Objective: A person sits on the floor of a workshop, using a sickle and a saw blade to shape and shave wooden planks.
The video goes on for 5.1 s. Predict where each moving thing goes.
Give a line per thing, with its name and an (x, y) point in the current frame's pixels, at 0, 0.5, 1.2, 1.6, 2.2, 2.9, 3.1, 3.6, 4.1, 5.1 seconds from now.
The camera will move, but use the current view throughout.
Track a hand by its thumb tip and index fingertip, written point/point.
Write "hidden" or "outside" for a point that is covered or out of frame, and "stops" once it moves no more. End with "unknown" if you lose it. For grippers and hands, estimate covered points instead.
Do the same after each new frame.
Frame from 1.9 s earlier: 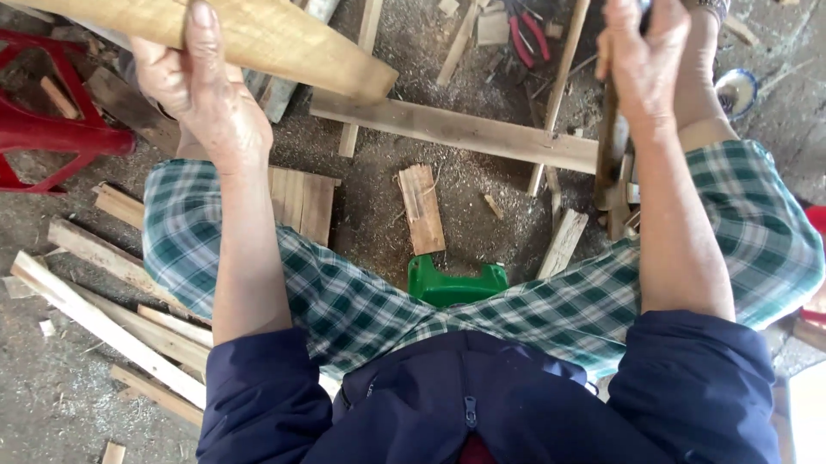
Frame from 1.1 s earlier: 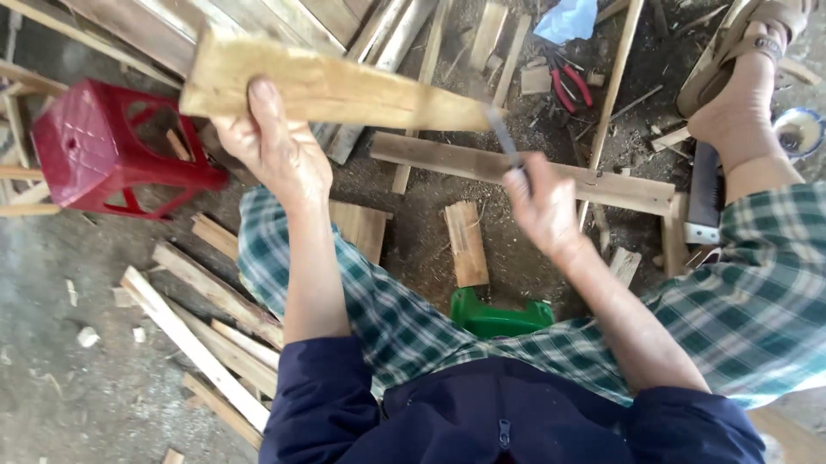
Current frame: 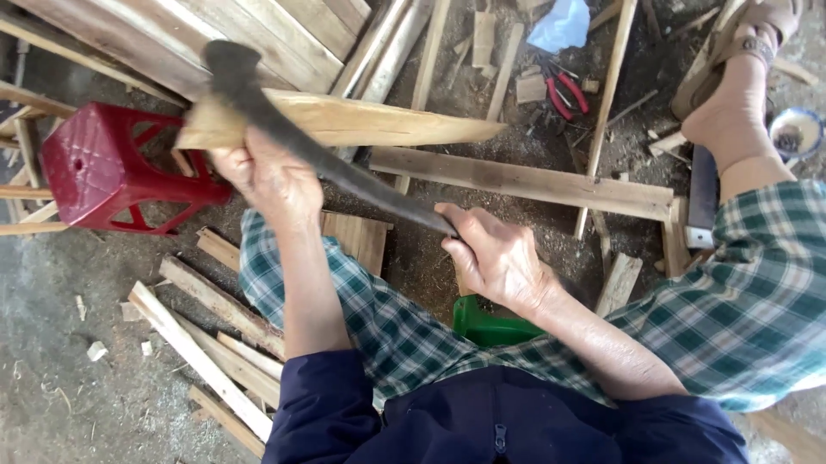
light yellowish wooden plank: (336, 121) (343, 123) (339, 99) (335, 103) (332, 111) (316, 110) (322, 117) (311, 111) (312, 112) (300, 115)
long-handled dark curved sickle: (426, 217) (450, 196) (443, 180) (436, 202) (451, 198) (444, 211) (454, 204) (443, 218) (450, 214) (474, 198)
left hand: (256, 142)/(225, 121) (279, 131)/(251, 108) (292, 96)/(281, 89) (293, 105)/(271, 81) (279, 115)/(247, 89) (261, 111)/(226, 85) (266, 117)/(224, 90) (255, 119)/(217, 90) (258, 121)/(223, 92) (241, 124)/(206, 90)
right hand: (447, 233)/(440, 207) (457, 222)/(449, 199) (456, 223)/(441, 200) (448, 234)/(435, 207) (454, 218)/(453, 199) (447, 224)/(445, 207) (449, 222)/(452, 214) (441, 237)/(446, 208) (454, 229)/(461, 203) (478, 212)/(477, 195)

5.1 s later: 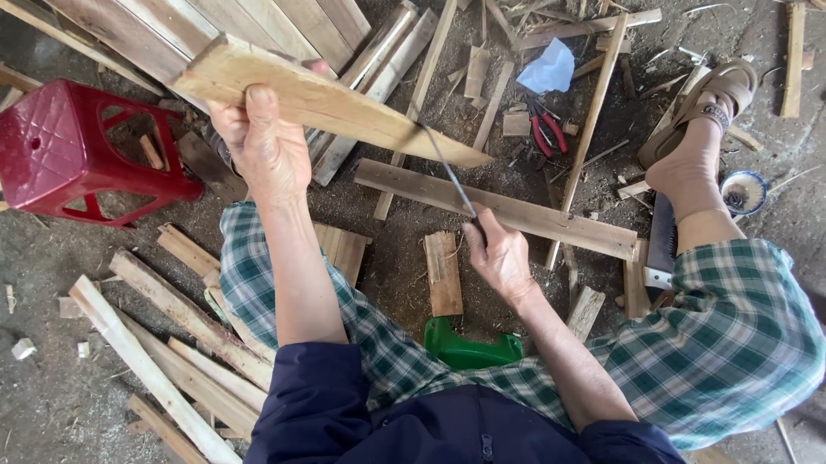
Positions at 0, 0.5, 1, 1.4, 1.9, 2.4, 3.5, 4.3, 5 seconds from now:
light yellowish wooden plank: (323, 102) (329, 101) (327, 102) (323, 100) (316, 96) (334, 101) (340, 97) (342, 100) (321, 95)
long-handled dark curved sickle: (469, 209) (468, 217) (497, 209) (499, 211) (494, 217) (489, 204) (432, 204) (441, 204) (468, 211)
left hand: (263, 101)/(232, 62) (271, 99)/(236, 57) (264, 98)/(239, 62) (252, 94)/(220, 56) (250, 86)/(211, 49) (271, 86)/(238, 54) (289, 94)/(253, 67) (291, 98)/(264, 81) (258, 88)/(217, 48)
right hand: (470, 223)/(471, 206) (467, 224)/(470, 208) (491, 213)/(490, 221) (491, 211)/(490, 208) (489, 217)/(487, 213) (487, 213)/(488, 216) (429, 220)/(432, 195) (434, 223)/(442, 196) (463, 221)/(467, 202)

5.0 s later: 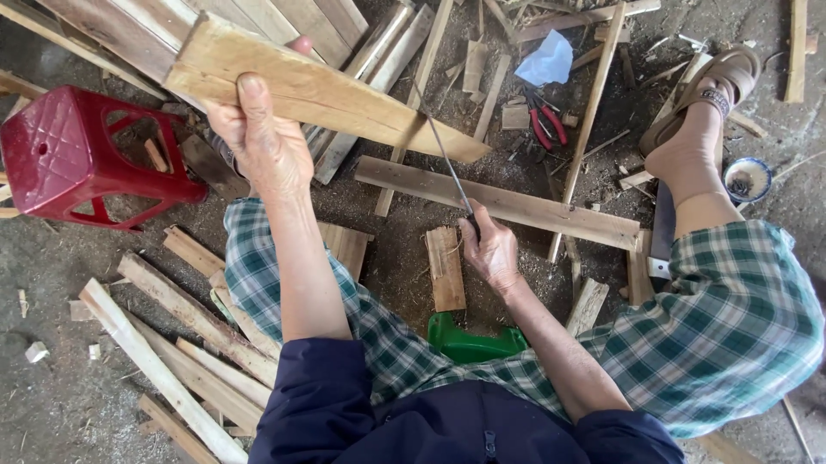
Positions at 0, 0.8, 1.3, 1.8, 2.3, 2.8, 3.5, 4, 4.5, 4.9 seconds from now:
light yellowish wooden plank: (316, 93) (315, 94) (312, 92) (308, 89) (304, 93) (303, 89) (310, 89) (294, 58) (338, 128) (283, 145)
long-handled dark curved sickle: (467, 206) (474, 199) (468, 198) (474, 196) (475, 201) (481, 195) (496, 202) (516, 170) (524, 165) (502, 166)
left hand: (254, 88)/(212, 49) (249, 91)/(205, 55) (246, 87)/(200, 50) (237, 87)/(190, 53) (232, 87)/(177, 55) (228, 86)/(174, 55) (262, 82)/(221, 55) (363, 98)/(355, 86) (279, 59)/(252, 28) (311, 76)/(341, 68)
right hand: (463, 217)/(466, 197) (474, 212)/(473, 202) (468, 210)/(469, 197) (473, 212)/(472, 199) (471, 208)/(469, 200) (477, 206)/(479, 196) (491, 203)/(491, 207) (507, 184)/(505, 178) (511, 182)/(508, 174) (498, 184)/(496, 173)

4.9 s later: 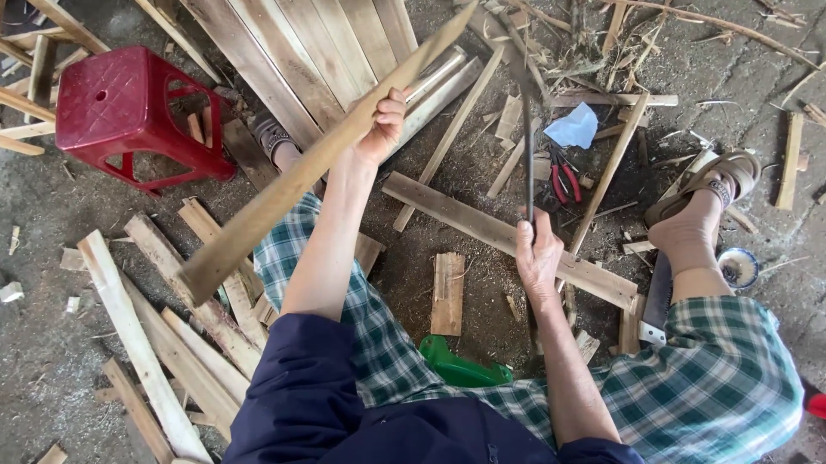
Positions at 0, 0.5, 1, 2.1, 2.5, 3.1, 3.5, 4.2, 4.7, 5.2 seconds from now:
light yellowish wooden plank: (338, 139) (366, 161) (398, 193) (381, 199) (401, 188) (395, 188) (395, 191) (402, 191) (386, 200) (365, 112)
long-handled dark curved sickle: (530, 204) (520, 190) (498, 203) (506, 203) (494, 208) (490, 207) (639, 251) (483, 212) (484, 226) (482, 216)
left hand: (382, 85)/(408, 86) (406, 83)/(428, 82) (443, 120)/(445, 131) (425, 127)/(427, 137) (426, 143)/(435, 136) (426, 139)/(432, 141) (433, 128)/(433, 119) (427, 155)/(432, 135) (425, 168)/(431, 173) (319, 106)/(348, 88)
right hand: (525, 219)/(522, 210) (521, 210)/(510, 204) (503, 214)/(499, 211) (512, 219)/(505, 221) (495, 220)/(498, 224) (493, 218)/(496, 217) (622, 266)/(569, 254) (484, 221)/(487, 221) (484, 226)/(484, 226) (481, 221)/(481, 230)

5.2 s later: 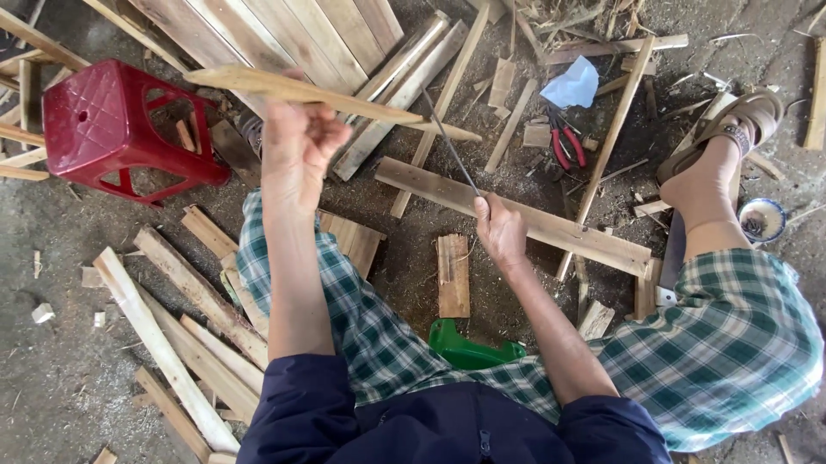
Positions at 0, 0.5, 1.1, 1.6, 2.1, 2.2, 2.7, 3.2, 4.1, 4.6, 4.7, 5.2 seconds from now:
light yellowish wooden plank: (329, 101) (361, 86) (348, 87) (350, 91) (347, 92) (346, 92) (349, 94) (351, 94) (366, 90) (374, 92) stops
long-handled dark curved sickle: (476, 192) (446, 188) (456, 184) (470, 185) (451, 190) (459, 187) (462, 184) (456, 188) (429, 191) (439, 194) stops
left hand: (277, 102)/(309, 77) (355, 100)/(347, 85) (338, 103)/(330, 92) (336, 107)/(329, 93) (334, 106)/(326, 88) (336, 107)/(329, 88) (339, 109)/(331, 91) (342, 106)/(335, 90) (358, 105)/(354, 86) (371, 107)/(369, 89) stops
right hand: (474, 198)/(477, 206) (451, 195)/(450, 198) (458, 192)/(459, 200) (467, 189)/(466, 192) (454, 196)/(454, 201) (455, 195)/(455, 199) (462, 191)/(459, 197) (455, 196)/(454, 199) (444, 208)/(433, 203) stops

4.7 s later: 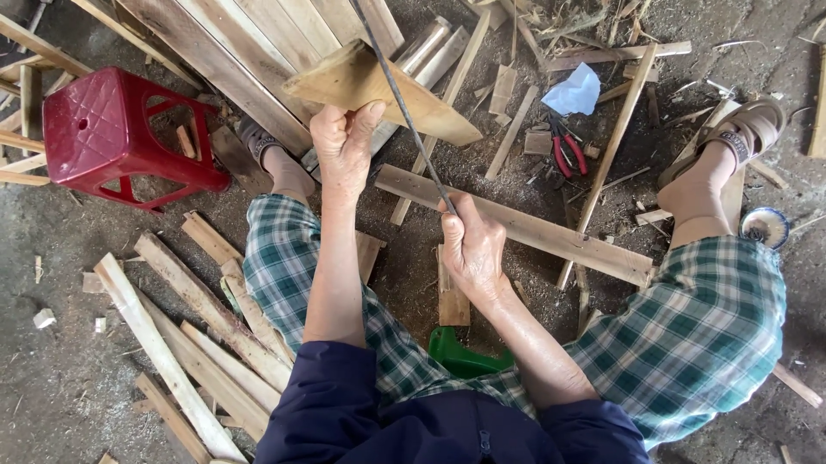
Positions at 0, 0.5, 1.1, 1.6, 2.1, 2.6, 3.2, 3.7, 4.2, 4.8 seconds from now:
light yellowish wooden plank: (378, 93) (379, 94) (377, 98) (368, 94) (351, 90) (352, 90) (348, 89) (351, 96) (353, 100) (348, 95)
long-handled dark curved sickle: (441, 192) (442, 194) (445, 192) (444, 191) (467, 191) (455, 192) (462, 191) (468, 192) (466, 194) (461, 193)
left hand: (377, 108)/(375, 92) (374, 109)/(372, 91) (369, 114)/(366, 91) (365, 108)/(358, 96) (344, 104)/(338, 94) (342, 104)/(338, 92) (338, 106)/(333, 96) (338, 110)/(332, 99) (341, 109)/(335, 98) (338, 112)/(334, 106)
right hand: (450, 217)/(437, 209) (449, 214)/(438, 211) (452, 210)/(438, 213) (453, 203)/(452, 206) (466, 200)/(465, 207) stops

